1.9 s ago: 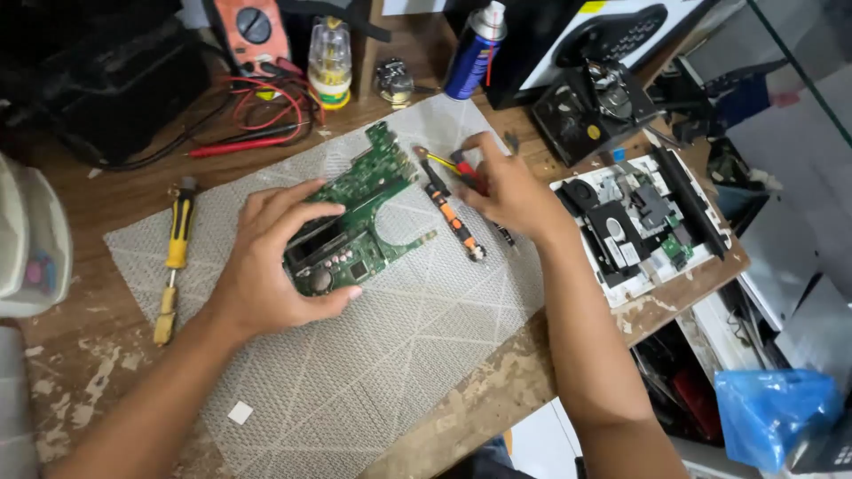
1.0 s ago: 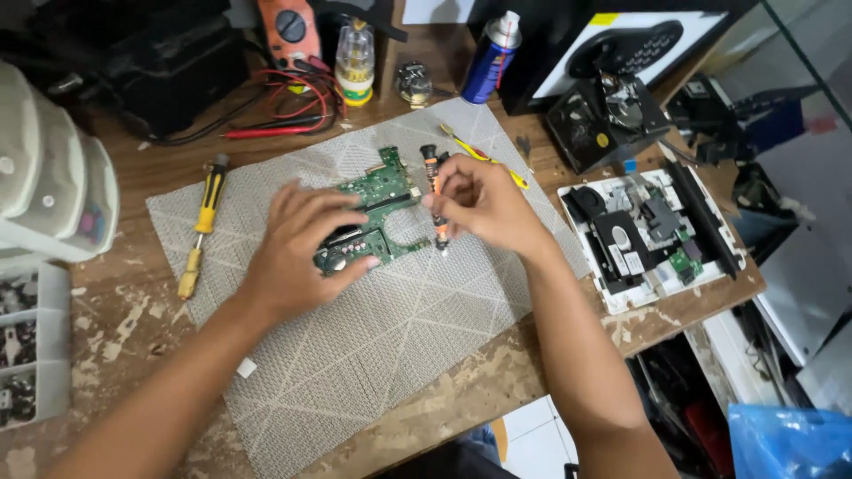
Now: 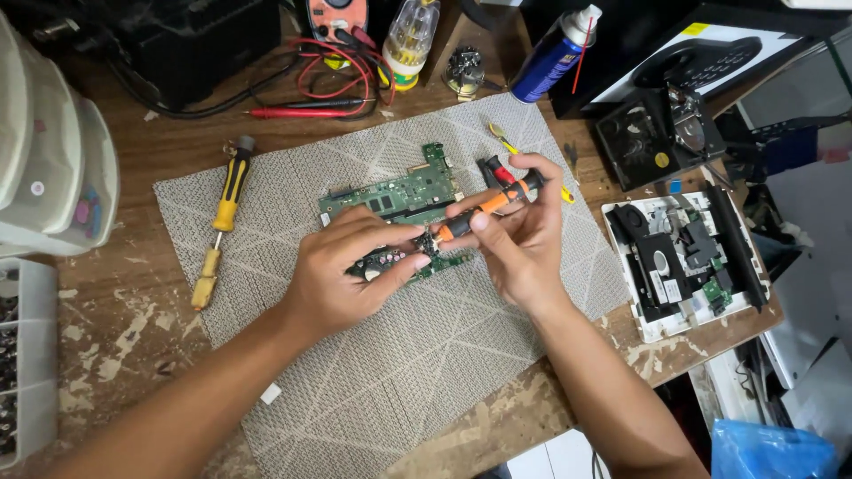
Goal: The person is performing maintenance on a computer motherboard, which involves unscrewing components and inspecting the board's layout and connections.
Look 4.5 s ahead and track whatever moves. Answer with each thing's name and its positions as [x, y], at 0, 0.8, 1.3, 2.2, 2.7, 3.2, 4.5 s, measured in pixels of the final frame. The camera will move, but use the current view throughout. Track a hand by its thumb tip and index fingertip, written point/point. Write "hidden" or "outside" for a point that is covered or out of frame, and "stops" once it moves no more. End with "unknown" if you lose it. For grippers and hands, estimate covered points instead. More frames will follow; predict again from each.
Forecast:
orange and black screwdriver: [486, 208] [493, 217] [498, 225] [493, 231] [493, 234] [493, 236] [473, 217]
left hand: [423, 259]/[426, 231] [407, 244]/[418, 238] [411, 249]/[420, 250] [411, 249]/[418, 247] [410, 257]/[415, 255] [419, 252]/[423, 224] [403, 243]/[416, 234]
right hand: [477, 220]/[518, 159] [476, 227]/[530, 179] [474, 233]/[538, 193] [468, 242]/[529, 206] [467, 243]/[530, 207] [465, 241]/[530, 210] [453, 225]/[502, 186]

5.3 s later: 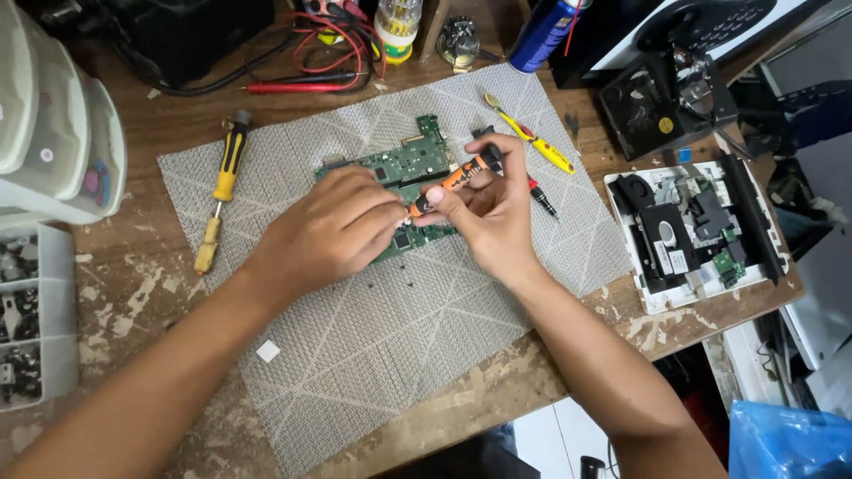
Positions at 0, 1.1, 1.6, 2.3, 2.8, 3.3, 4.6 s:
orange and black screwdriver: [453, 182] [478, 169] [474, 168] [441, 168] [424, 180] [420, 183] [411, 181]
left hand: [395, 222]/[406, 217] [384, 208]/[392, 193] [385, 213]/[390, 169] [378, 215]/[375, 206] stops
right hand: [435, 194]/[470, 152] [461, 175]/[509, 142] [459, 177]/[512, 126] [425, 189]/[464, 139] [415, 198]/[444, 149] [411, 203]/[442, 164] [396, 206]/[433, 165]

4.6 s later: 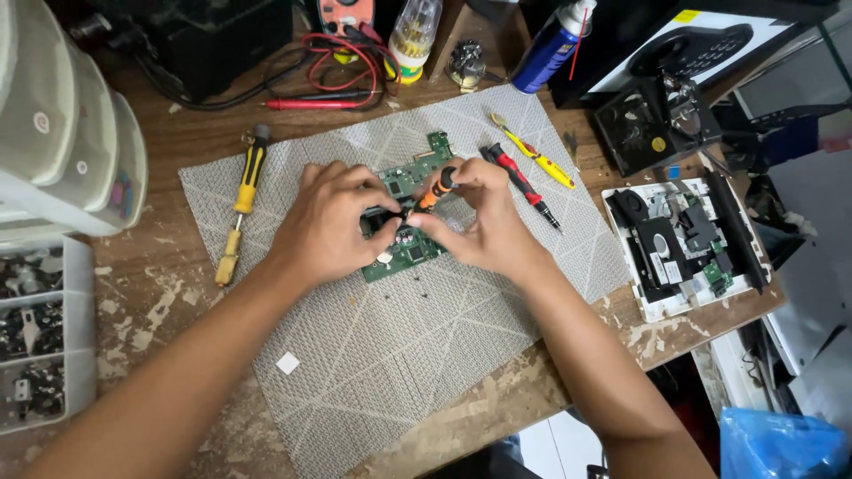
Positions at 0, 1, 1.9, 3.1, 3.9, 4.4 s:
orange and black screwdriver: [433, 194] [439, 195] [438, 194] [485, 181] [464, 191] [465, 195]
left hand: [393, 225]/[391, 213] [398, 224]/[393, 214] [387, 219]/[390, 213] [440, 302]/[426, 301] [418, 237]/[427, 232] [419, 257]/[420, 240]
right hand: [416, 219]/[456, 179] [422, 210]/[463, 180] [423, 212]/[461, 174] [464, 199]/[528, 147] [451, 212]/[501, 147] [449, 216]/[505, 154]

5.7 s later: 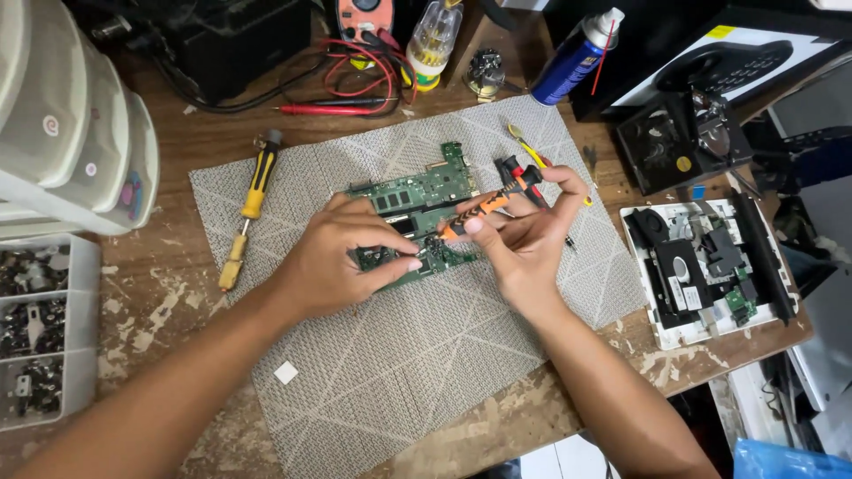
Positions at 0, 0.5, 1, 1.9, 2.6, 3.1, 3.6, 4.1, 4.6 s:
orange and black screwdriver: [486, 205] [491, 206] [493, 202] [485, 202] [469, 209] [470, 208] [480, 202] [491, 198] [495, 187]
left hand: [410, 265]/[417, 252] [411, 254]/[418, 244] [408, 245]/[417, 234] [421, 250]/[421, 207] [406, 242]/[417, 226] [421, 252]/[435, 245] [420, 269]/[425, 213] [412, 249]/[418, 241] [400, 245]/[406, 211]
right hand: [470, 224]/[540, 176] [471, 219]/[547, 180] [476, 215]/[545, 181] [479, 210]/[531, 178] [461, 218]/[511, 178] [460, 213]/[507, 180] [473, 208]/[518, 178] [482, 202]/[538, 171] [475, 197]/[554, 159]

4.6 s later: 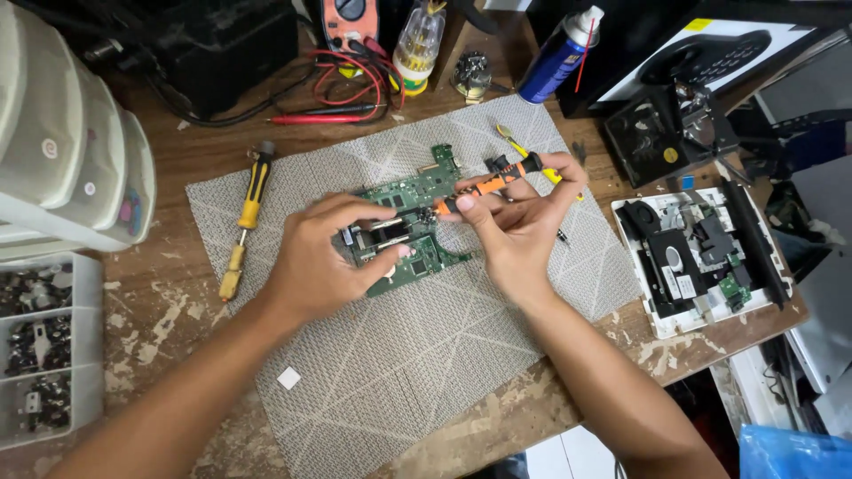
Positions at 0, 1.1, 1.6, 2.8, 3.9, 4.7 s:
green laptop motherboard: [406, 221] [391, 227] stops
orange and black screwdriver: [485, 186] [399, 184] [379, 201] [381, 200] [389, 198] [381, 204]
left hand: [395, 248]/[399, 214] [348, 237]/[364, 189] [346, 237]/[363, 191] [328, 209]/[353, 182] [329, 209]/[352, 181] [339, 218]/[359, 188]
right hand: [467, 197]/[541, 157] [394, 203]/[421, 146] [377, 216]/[381, 173] [370, 221]/[394, 185] [376, 219]/[408, 184] [372, 222]/[393, 186]

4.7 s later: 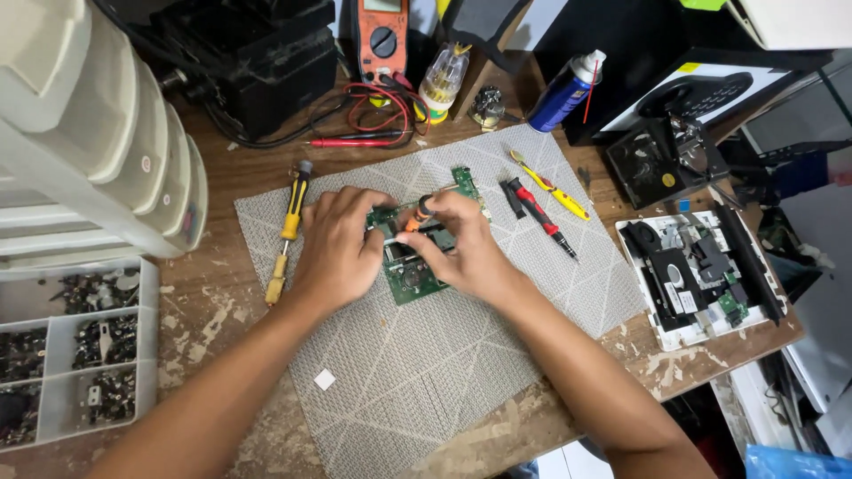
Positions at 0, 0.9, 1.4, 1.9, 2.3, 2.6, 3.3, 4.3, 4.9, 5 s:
green laptop motherboard: [419, 241] [418, 242] [423, 243] [425, 246] [438, 239] stops
orange and black screwdriver: [415, 220] [417, 213] [418, 179] [386, 183] [396, 173] stops
red and black screwdriver: [542, 217] [542, 217] [542, 217] [542, 217] [540, 213] [538, 211] [524, 203] [489, 219] [475, 232] [472, 232]
left hand: [372, 232]/[391, 206] [372, 233]/[388, 204] [423, 282]/[396, 210] [418, 275]/[393, 226] [417, 272]/[401, 215] [421, 266]/[407, 208] [431, 297]/[429, 260] [437, 287]/[430, 267] stops
right hand: [405, 236]/[428, 203] [410, 229]/[431, 186] [423, 184]/[412, 182] [405, 185]/[391, 183] [472, 190]/[468, 171] [531, 223]/[533, 203] [518, 210]/[567, 156] [486, 225]/[517, 176] [462, 246]/[483, 210] [459, 248]/[481, 211]

